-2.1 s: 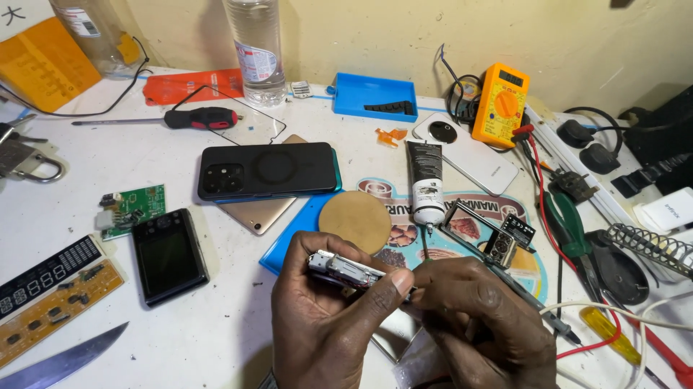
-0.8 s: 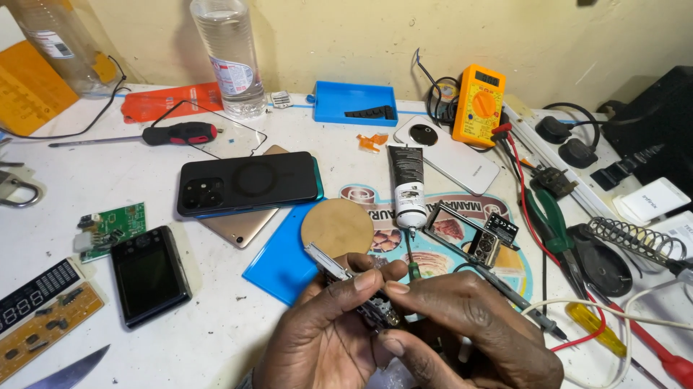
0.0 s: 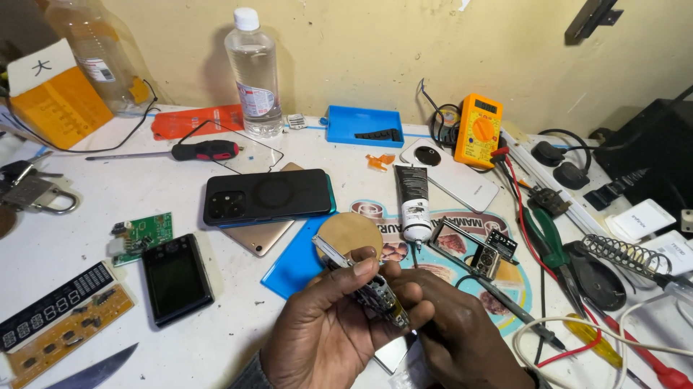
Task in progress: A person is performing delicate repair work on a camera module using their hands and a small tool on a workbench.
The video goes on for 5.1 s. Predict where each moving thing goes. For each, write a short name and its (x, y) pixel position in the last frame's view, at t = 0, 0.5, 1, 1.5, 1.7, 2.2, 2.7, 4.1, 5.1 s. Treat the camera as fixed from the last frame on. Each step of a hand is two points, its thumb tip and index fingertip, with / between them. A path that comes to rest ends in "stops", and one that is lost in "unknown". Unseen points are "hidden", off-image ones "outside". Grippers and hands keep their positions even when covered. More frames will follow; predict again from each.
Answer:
camera module with lens and green circuit board: (363, 284) (344, 270) (355, 279) (343, 274) (338, 269) (342, 276) (377, 298) (386, 301) (357, 280)
left hand: (368, 267)/(372, 259) (364, 257)/(345, 241) (384, 276)/(348, 244) (386, 277)/(312, 218) (385, 278)/(339, 232) (382, 284)/(340, 236) (419, 308)/(383, 251) (424, 332)/(406, 262) (400, 287)/(361, 218)
right hand: (414, 311)/(383, 287) (458, 272)/(445, 252) (403, 306)/(402, 286) (400, 298)/(398, 287) (394, 305)/(391, 299) (412, 296)/(410, 308) (424, 296)/(430, 282) (460, 291)/(451, 269) (428, 315)/(428, 312)

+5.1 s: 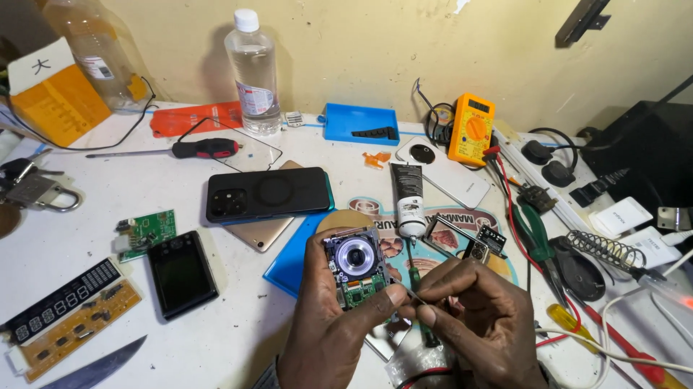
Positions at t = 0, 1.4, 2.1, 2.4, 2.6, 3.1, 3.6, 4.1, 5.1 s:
camera module with lens and green circuit board: (360, 273) (366, 271) (350, 273) (352, 267) (373, 267) (401, 309) (418, 303) (394, 297) (384, 286)
left hand: (400, 280)/(363, 215) (385, 252)/(362, 218) (363, 253)/(342, 228) (355, 262)/(333, 232) (372, 266)/(349, 222) (403, 333)/(434, 260) (430, 324)/(438, 266) (427, 322)/(402, 269) (393, 279)/(398, 245)
right hand: (425, 305)/(425, 302) (424, 303)/(426, 280) (396, 311)/(404, 278) (367, 327)/(403, 269) (379, 310)/(418, 257) (412, 350)/(437, 272) (531, 332)/(459, 282) (478, 255)/(448, 240) (429, 284)/(418, 251)

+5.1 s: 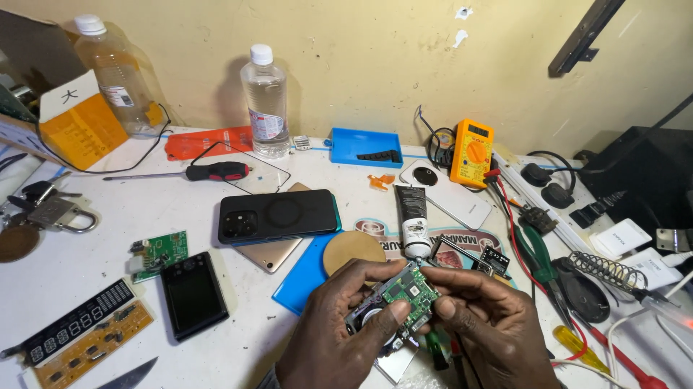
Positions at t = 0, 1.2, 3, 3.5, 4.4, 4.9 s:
camera module with lens and green circuit board: (394, 307) (406, 306) (403, 307) (434, 314) (354, 297) (447, 297)
soldering iron with red light: (652, 304) (652, 304) (654, 303) (615, 302) (508, 299) (598, 274)
left hand: (405, 300)/(407, 267) (419, 312)/(420, 270) (426, 330)/(408, 274) (451, 340)/(435, 287) (371, 316)/(358, 265) (451, 320)/(449, 273)
right hand: (438, 305)/(426, 272) (451, 303)/(432, 261) outside unknown

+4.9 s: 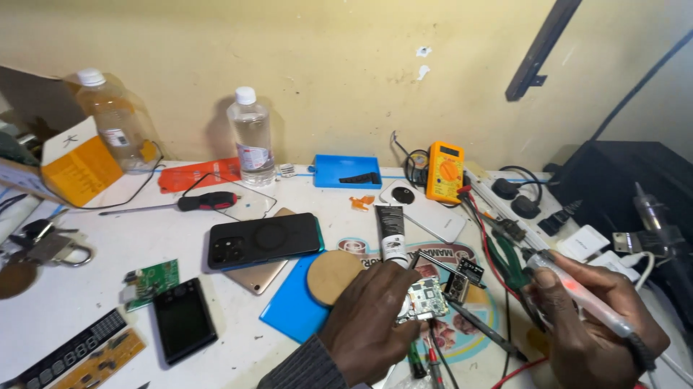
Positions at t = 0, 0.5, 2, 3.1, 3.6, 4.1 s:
camera module with lens and green circuit board: (417, 301) (414, 307) (437, 296) (399, 341) (375, 302) (373, 307)
soldering iron with red light: (554, 273) (504, 298) (495, 280) (494, 290) (583, 296) (646, 301)
silver metal cover plate: (381, 378) hidden (374, 337) hidden (381, 339) (381, 339)
left hand: (421, 322)/(419, 280) (433, 330)/(425, 279) (375, 359)/(375, 327) (412, 365)/(409, 304) (392, 313)/(387, 270) (392, 315)/(383, 282)
right hand: (549, 262)/(561, 256) (484, 311)/(491, 271) (459, 298)/(475, 258) (483, 308)/(490, 265) unknown

